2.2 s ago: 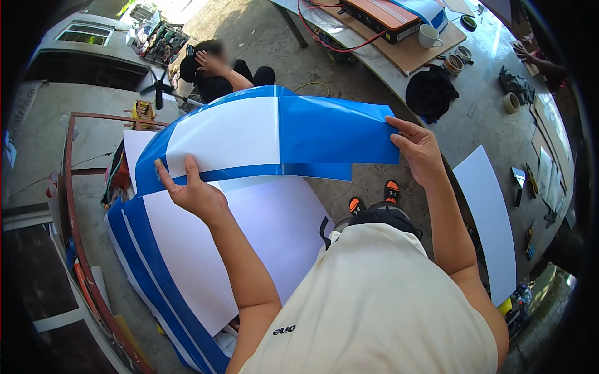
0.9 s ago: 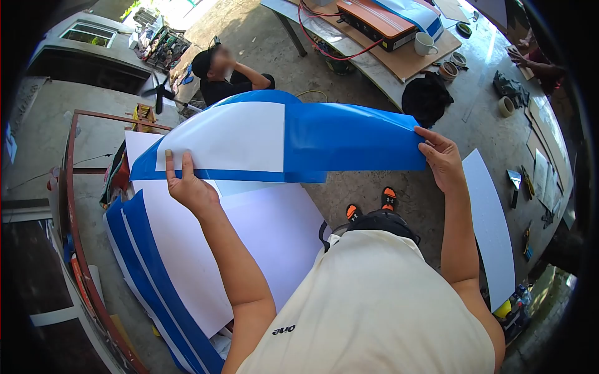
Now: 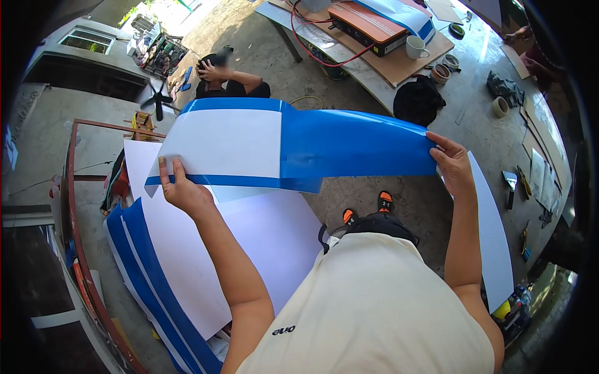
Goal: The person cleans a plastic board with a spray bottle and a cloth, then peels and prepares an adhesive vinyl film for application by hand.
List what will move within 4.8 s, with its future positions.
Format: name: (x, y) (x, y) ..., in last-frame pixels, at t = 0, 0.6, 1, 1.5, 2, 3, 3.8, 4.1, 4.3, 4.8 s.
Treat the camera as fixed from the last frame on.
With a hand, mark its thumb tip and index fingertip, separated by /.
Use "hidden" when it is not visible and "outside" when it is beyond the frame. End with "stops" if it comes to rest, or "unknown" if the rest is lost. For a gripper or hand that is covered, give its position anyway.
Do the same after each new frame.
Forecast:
long blue vinyl film strip: (358, 144) (372, 144) (383, 139) (389, 137) (388, 141) (376, 130) (377, 145) (379, 138) (382, 139) (379, 147)
white backing sheet with blue border: (221, 144) (232, 140) (237, 134) (238, 131) (236, 135) stops
left hand: (177, 159)/(165, 158) (186, 153)/(170, 151) (199, 149)/(174, 147) (203, 146)/(179, 141) (198, 147)/(179, 144) (205, 150)/(187, 155) (204, 144)/(194, 143) (201, 142)/(192, 142) stops
right hand: (432, 149)/(428, 135) (451, 149)/(447, 135) (464, 150)/(460, 135) (475, 151)/(471, 137) (480, 153)/(477, 138) (474, 160)/(473, 144) (488, 169)/(488, 149) (492, 172)/(493, 153) (497, 176)/(499, 157) (503, 188)/(507, 167)

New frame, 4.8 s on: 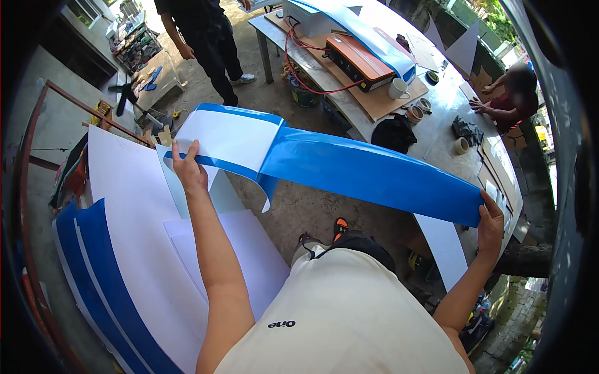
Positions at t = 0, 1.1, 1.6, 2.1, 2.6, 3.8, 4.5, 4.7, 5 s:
long blue vinyl film strip: (376, 174) (392, 182) (398, 199) (420, 197) (432, 196) (433, 190) (436, 195) (447, 198) (446, 207)
white backing sheet with blue border: (226, 140) (225, 144) (236, 149) (264, 134) (278, 125) (275, 130) (277, 133) (279, 128) (284, 129)
left hand: (196, 141)/(180, 136) (193, 146)/(177, 138) (197, 143)/(188, 136) (241, 149)/(229, 138) (292, 147)/(280, 136) (277, 157)/(275, 143) (307, 161)/(283, 144) (309, 160)/(288, 145) (313, 139)/(315, 104)
right hand: (481, 206)/(482, 192) (501, 224)/(504, 208) (507, 240)/(510, 225) (509, 257)/(515, 243) (517, 261)/(522, 248) (533, 240)/(536, 227) (529, 261)/(534, 246) (531, 271)/(539, 256) (531, 279)/(541, 264)

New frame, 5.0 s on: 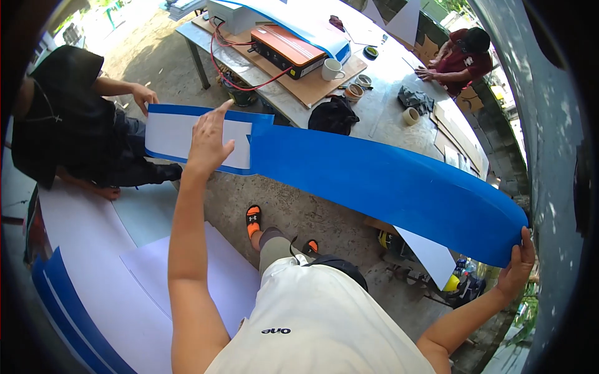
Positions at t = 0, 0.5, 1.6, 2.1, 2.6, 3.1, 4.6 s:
long blue vinyl film strip: (398, 186) (371, 224) (356, 254) (359, 268) (364, 278) (360, 255) (372, 275)
white backing sheet with blue border: (198, 138) (193, 145) (192, 148) (199, 146) (208, 143) (217, 140) (232, 136)
left hand: (231, 142)/(225, 105) (223, 154)/(248, 133) (232, 166)/(244, 162) (241, 166)/(248, 162) (247, 165)/(255, 162) (252, 167)/(258, 164) (245, 152)/(256, 148)
right hand: (515, 248)/(524, 230) (496, 280)/(506, 262) (510, 342)/(525, 318) (513, 366)/(527, 344) unknown

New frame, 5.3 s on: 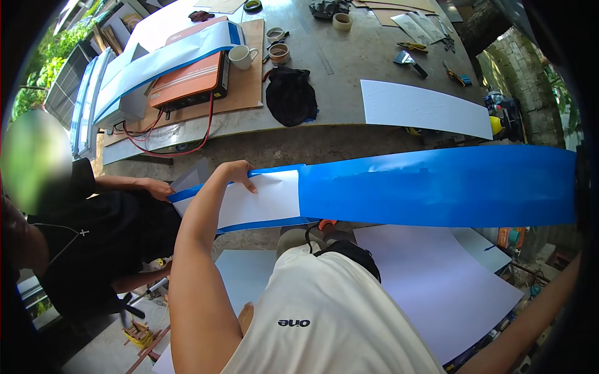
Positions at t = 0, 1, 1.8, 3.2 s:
long blue vinyl film strip: (449, 186) (527, 188) (553, 183) (476, 94)
white backing sheet with blue border: (243, 199) (202, 194) stops
left hand: (252, 194)/(255, 177) (311, 171)/(302, 148) (422, 165)/(409, 177) (377, 89)/(358, 88)

